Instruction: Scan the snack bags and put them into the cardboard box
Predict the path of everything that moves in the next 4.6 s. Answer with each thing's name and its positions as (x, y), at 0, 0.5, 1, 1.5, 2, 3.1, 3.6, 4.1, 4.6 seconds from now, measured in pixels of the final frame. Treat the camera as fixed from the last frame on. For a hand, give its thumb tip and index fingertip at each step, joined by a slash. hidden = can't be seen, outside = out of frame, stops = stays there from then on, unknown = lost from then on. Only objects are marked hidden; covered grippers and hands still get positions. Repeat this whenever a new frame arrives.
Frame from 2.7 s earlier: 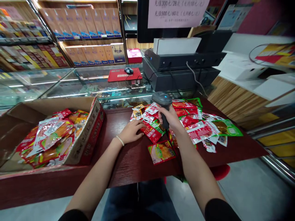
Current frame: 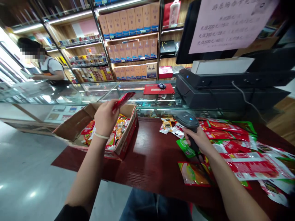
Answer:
black handheld barcode scanner: (189, 126) (189, 126) (204, 121) (211, 120) (204, 121) (177, 131) (187, 126) (187, 126) (184, 128)
long red snack bag: (125, 99) (120, 117) stops
small yellow and white snack packet: (168, 120) (168, 120) (168, 120) (167, 119) (159, 123) (155, 120) (156, 122) (119, 111) hidden
left hand: (119, 108)/(119, 102) (119, 113)/(121, 111) (164, 122)/(166, 118) (172, 124)/(173, 121) (157, 120)/(157, 120) (156, 123)/(153, 120) (156, 121)/(155, 122) (120, 116)/(122, 110) (118, 120)/(121, 116)
right hand: (182, 128)/(186, 131) (181, 128)/(186, 133) (198, 123)/(199, 127) (204, 120)/(204, 122) (197, 122)/(199, 127) (172, 136)/(175, 135) (182, 128)/(185, 134) (181, 129)/(184, 135) (178, 130)/(182, 136)

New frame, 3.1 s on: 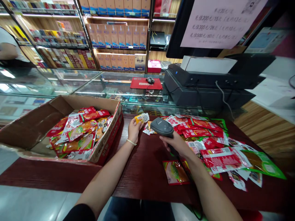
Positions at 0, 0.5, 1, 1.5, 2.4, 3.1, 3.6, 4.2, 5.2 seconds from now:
black handheld barcode scanner: (164, 131) (175, 126) (175, 126) (171, 128) (186, 122) (181, 124) (179, 123) (180, 123) (168, 128)
small yellow and white snack packet: (142, 118) (143, 120) (95, 109) hidden hidden hidden hidden hidden hidden
small yellow and white snack packet: (149, 127) (149, 127) (149, 127) (149, 127) (153, 126) (146, 121) (145, 118) (139, 114) (140, 116)
left hand: (142, 121)/(139, 118) (143, 119)/(141, 120) (94, 116)/(99, 108) (94, 119)/(99, 115) (154, 129)/(154, 123) (145, 120)/(142, 119) (144, 120)/(139, 113) (141, 117)/(142, 116) (139, 117)/(139, 116)
right hand: (159, 136)/(162, 135) (169, 129)/(171, 134) (168, 129)/(171, 135) (165, 131)/(169, 136) (180, 124)/(181, 129) (175, 125)/(177, 133) (173, 125)/(176, 130) (174, 125)/(176, 133) (163, 133)/(165, 131)

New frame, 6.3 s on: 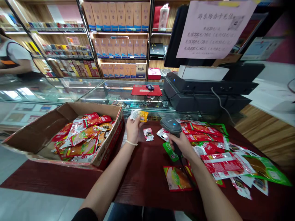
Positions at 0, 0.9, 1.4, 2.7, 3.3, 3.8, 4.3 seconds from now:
black handheld barcode scanner: (172, 131) (172, 131) (179, 128) (174, 128) (165, 134) (170, 132) (181, 128)
small pink and white snack packet: (148, 134) (148, 134) (150, 135) (144, 123) (143, 123) (145, 125) (120, 111)
left hand: (140, 115)/(138, 114) (106, 119)/(110, 114) (154, 132)/(154, 129) (142, 124)/(140, 121) (142, 124)/(141, 120) (145, 126)/(143, 122) (116, 114)/(116, 109)
right hand: (166, 133)/(171, 138) (167, 133)/(170, 136) (174, 129)/(177, 135) (169, 129)/(174, 132) (161, 139)/(165, 141) (166, 134)/(169, 135) (175, 129)/(178, 134)

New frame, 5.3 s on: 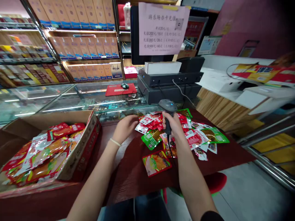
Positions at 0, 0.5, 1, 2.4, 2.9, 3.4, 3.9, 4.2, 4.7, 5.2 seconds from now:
black handheld barcode scanner: (167, 112) (174, 110) (163, 112) (151, 119) (156, 115) (161, 114) (185, 110) (196, 112) (189, 110) (155, 116)
white snack bag with red print: (148, 118) (154, 117) (131, 124) (118, 117) (43, 125) (73, 135) stops
long red snack bag: hidden hidden hidden hidden hidden hidden (169, 116) (172, 117) (156, 115) (121, 117)
left hand: (137, 122)/(138, 118) (148, 125)/(151, 119) (126, 127)/(125, 127) (112, 122)/(111, 121) (44, 128)/(46, 120) (71, 130)/(72, 124) (153, 121)/(155, 117) (171, 122)/(173, 114) (151, 119)/(148, 118) (120, 125)/(117, 125)
right hand: (163, 112)/(165, 114) (170, 110)/(172, 113) (158, 114)/(161, 117) (146, 120)/(150, 122) (151, 117)/(154, 122) (156, 115)/(158, 120) (179, 110)/(182, 114) (191, 109)/(193, 114) (184, 109)/(185, 115) (151, 117)/(154, 122)

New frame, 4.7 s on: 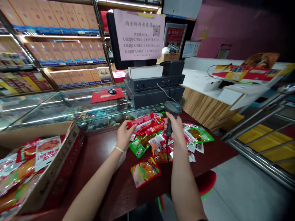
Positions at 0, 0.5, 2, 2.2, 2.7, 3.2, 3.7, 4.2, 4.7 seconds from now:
black handheld barcode scanner: (172, 114) (138, 122) (126, 133) (127, 131) (136, 124) (136, 124) (156, 116) (175, 114) (174, 113)
long red snack bag: (141, 121) (105, 126) (98, 133) (100, 133) (90, 124) (51, 149) stops
long red snack bag: hidden hidden hidden hidden hidden hidden (140, 127) (151, 124) (143, 122)
left hand: (136, 125)/(133, 124) (104, 134)/(102, 134) (101, 134)/(102, 135) (99, 134)/(102, 135) (83, 133)/(83, 128) (36, 145)/(42, 139) (95, 130)/(98, 123) (149, 128)/(149, 122) (138, 127)/(140, 123)
right hand: (166, 112)/(169, 118) (134, 124)/(138, 128) (123, 140)/(128, 141) (124, 137)/(129, 137) (132, 128)/(137, 129) (131, 129)/(137, 131) (151, 118)/(155, 119) (169, 114)/(173, 116) (167, 114)/(171, 117)

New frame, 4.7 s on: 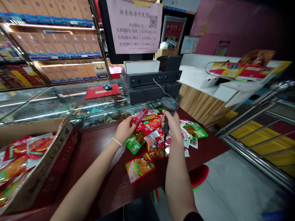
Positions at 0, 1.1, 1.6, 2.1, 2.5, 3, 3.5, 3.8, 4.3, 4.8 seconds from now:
black handheld barcode scanner: (169, 109) (119, 132) (122, 128) (128, 123) (129, 123) (139, 118) (174, 144) (170, 157) (148, 173) (132, 179)
long red snack bag: (139, 118) (105, 137) (105, 136) (60, 125) (13, 158) (13, 160) stops
red-edged snack bag with orange picture: (140, 168) (140, 168) (140, 168) (140, 168) (140, 168) (140, 168) (144, 166) (142, 165) (107, 162) (104, 160)
left hand: (134, 123)/(136, 120) (99, 140)/(100, 136) (100, 140)/(100, 135) (25, 147)/(28, 132) outside (94, 147)/(97, 139) (143, 183)/(143, 163) (131, 174)/(139, 165) (100, 172)/(105, 161) (98, 174)/(102, 160)
right hand: (163, 110)/(166, 113) (117, 139)/(122, 137) (118, 135)/(124, 134) (123, 128)/(129, 130) (124, 127)/(129, 127) (135, 122)/(139, 122) (167, 150)/(173, 156) (162, 164)/(169, 172) (140, 184)/(148, 184) (125, 194)/(134, 191)

